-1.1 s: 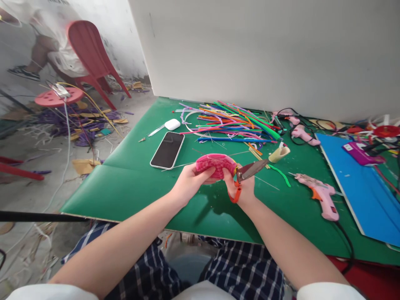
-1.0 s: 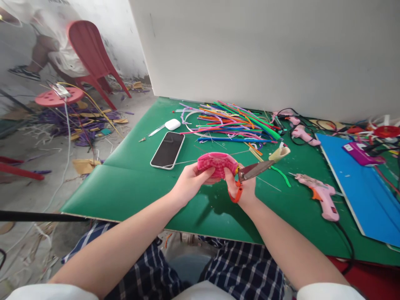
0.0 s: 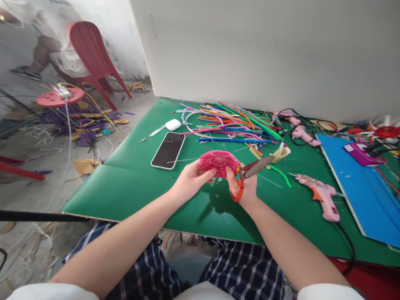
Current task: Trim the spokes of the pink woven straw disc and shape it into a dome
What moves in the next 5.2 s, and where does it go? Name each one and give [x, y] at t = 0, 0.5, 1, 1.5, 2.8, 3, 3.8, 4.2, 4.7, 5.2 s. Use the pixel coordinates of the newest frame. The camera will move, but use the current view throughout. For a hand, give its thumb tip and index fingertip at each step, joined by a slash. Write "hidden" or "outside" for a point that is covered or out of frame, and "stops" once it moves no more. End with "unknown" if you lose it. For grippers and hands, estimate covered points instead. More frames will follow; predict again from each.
pink woven straw disc: [218, 164] [217, 165] [216, 163] [206, 157] [211, 164] [212, 165] [203, 159] [201, 157] [199, 156] [198, 154]
scissors with orange and yellow handles: [242, 174] [241, 174] [242, 172] [249, 175] [239, 176] [239, 176] [247, 182] [254, 178] stops
left hand: [217, 171]/[217, 165] [210, 167]/[213, 172] [211, 163]/[213, 164] [208, 162]/[207, 161] [213, 170]/[214, 164] [214, 171]/[214, 161] [209, 163]/[209, 159] [206, 161]/[207, 158] [203, 159]/[203, 156] [205, 166]/[201, 153]

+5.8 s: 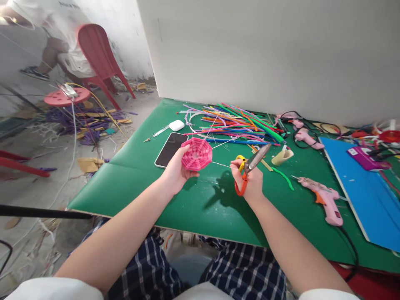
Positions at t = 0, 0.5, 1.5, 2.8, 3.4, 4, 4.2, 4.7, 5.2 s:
pink woven straw disc: [196, 155] [193, 148] [198, 156] [198, 158] [198, 157] [197, 157] [198, 158] [205, 163] [203, 165]
scissors with orange and yellow handles: [248, 167] [244, 158] [231, 162] [231, 161] [232, 161] [230, 162] [231, 162] [230, 163] [229, 167]
left hand: [192, 147]/[197, 146] [195, 154]/[195, 143] [202, 155]/[201, 144] [201, 157]/[200, 144] [200, 157]/[199, 145] [200, 157]/[199, 144] [200, 157]/[199, 144] [203, 160]/[206, 149] [203, 166]/[204, 148]
right hand: [233, 166]/[232, 166] [229, 163]/[238, 157] [224, 167]/[236, 170] [224, 167]/[232, 163] [222, 169]/[231, 158] [222, 168]/[230, 160] [223, 168]/[231, 161] [220, 172]/[227, 170] [221, 179]/[223, 175]

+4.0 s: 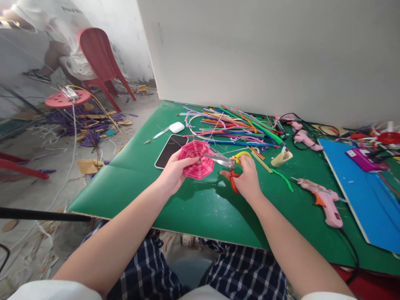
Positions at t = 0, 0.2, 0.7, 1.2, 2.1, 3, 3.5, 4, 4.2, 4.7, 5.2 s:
pink woven straw disc: [198, 159] [198, 160] [205, 165] [203, 167] stops
left hand: [200, 159]/[199, 146] [200, 159]/[199, 146] [203, 162]/[206, 151] [204, 168]/[204, 150] [204, 170]/[208, 152] stops
right hand: [222, 170]/[230, 161] [222, 170]/[231, 163] [220, 173]/[227, 171] [221, 181]/[223, 177] [222, 177]/[233, 183] stops

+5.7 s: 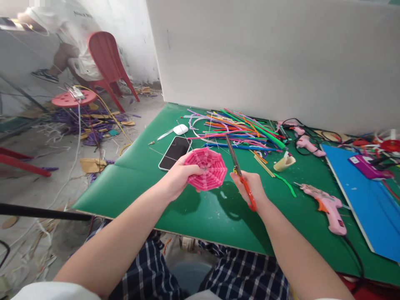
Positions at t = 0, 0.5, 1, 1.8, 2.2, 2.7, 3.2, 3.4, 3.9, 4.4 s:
pink woven straw disc: [206, 169] [214, 181] [215, 183] [214, 184] [216, 185] [218, 179] [220, 175] [214, 171] [205, 167] [205, 171]
scissors with orange and yellow handles: [238, 168] [249, 169] [243, 173] [249, 171] [242, 177] [247, 174] [252, 172] [256, 173] [251, 167] [241, 170]
left hand: [205, 172]/[211, 155] [216, 181]/[220, 168] [216, 184]/[224, 173] [215, 183]/[222, 171] [216, 185]/[226, 175] [222, 181]/[227, 169] [226, 180]/[226, 169] [217, 176]/[217, 172] [208, 165]/[208, 165] [209, 168]/[210, 166]
right hand: [231, 173]/[241, 186] [230, 173]/[233, 180] [228, 176]/[230, 181] [231, 174]/[231, 179] [223, 180]/[228, 183] [228, 175]/[232, 178] [233, 172]/[234, 175] [238, 172]/[238, 167] [235, 170]/[242, 164] [228, 177]/[241, 174]

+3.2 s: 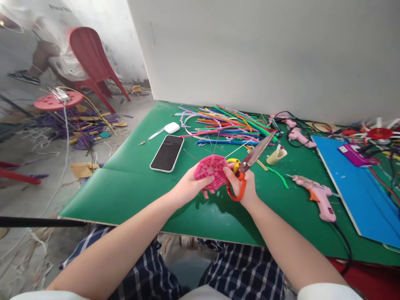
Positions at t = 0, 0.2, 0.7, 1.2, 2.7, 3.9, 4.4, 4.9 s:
pink woven straw disc: [212, 172] [205, 168] [195, 165] [194, 169] [196, 173] stops
scissors with orange and yellow handles: [243, 167] [247, 168] [242, 162] [233, 165] [224, 169] stops
left hand: [217, 177]/[217, 166] [208, 173]/[208, 169] [197, 163]/[198, 163] [198, 166]/[200, 164] [194, 172]/[200, 161] stops
right hand: [224, 168]/[226, 171] [229, 168]/[229, 163] [227, 166]/[234, 160] [220, 173]/[233, 170] [218, 183]/[219, 180] [217, 182]/[222, 182] [218, 179]/[226, 183] [219, 182]/[221, 179]

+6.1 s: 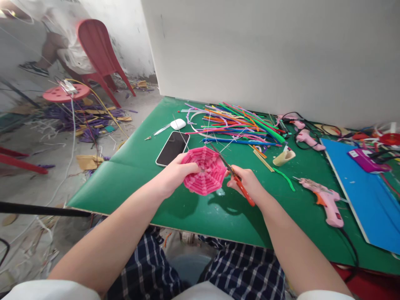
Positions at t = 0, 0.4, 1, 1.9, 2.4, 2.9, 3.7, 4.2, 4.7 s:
right hand: [226, 182]/[226, 178] [226, 182]/[227, 179] [226, 182]/[226, 179] [224, 179]/[237, 184] [226, 178]/[237, 186] [225, 178]/[236, 187] [225, 177]/[235, 187] [221, 181]/[230, 184] [218, 189]/[224, 179]

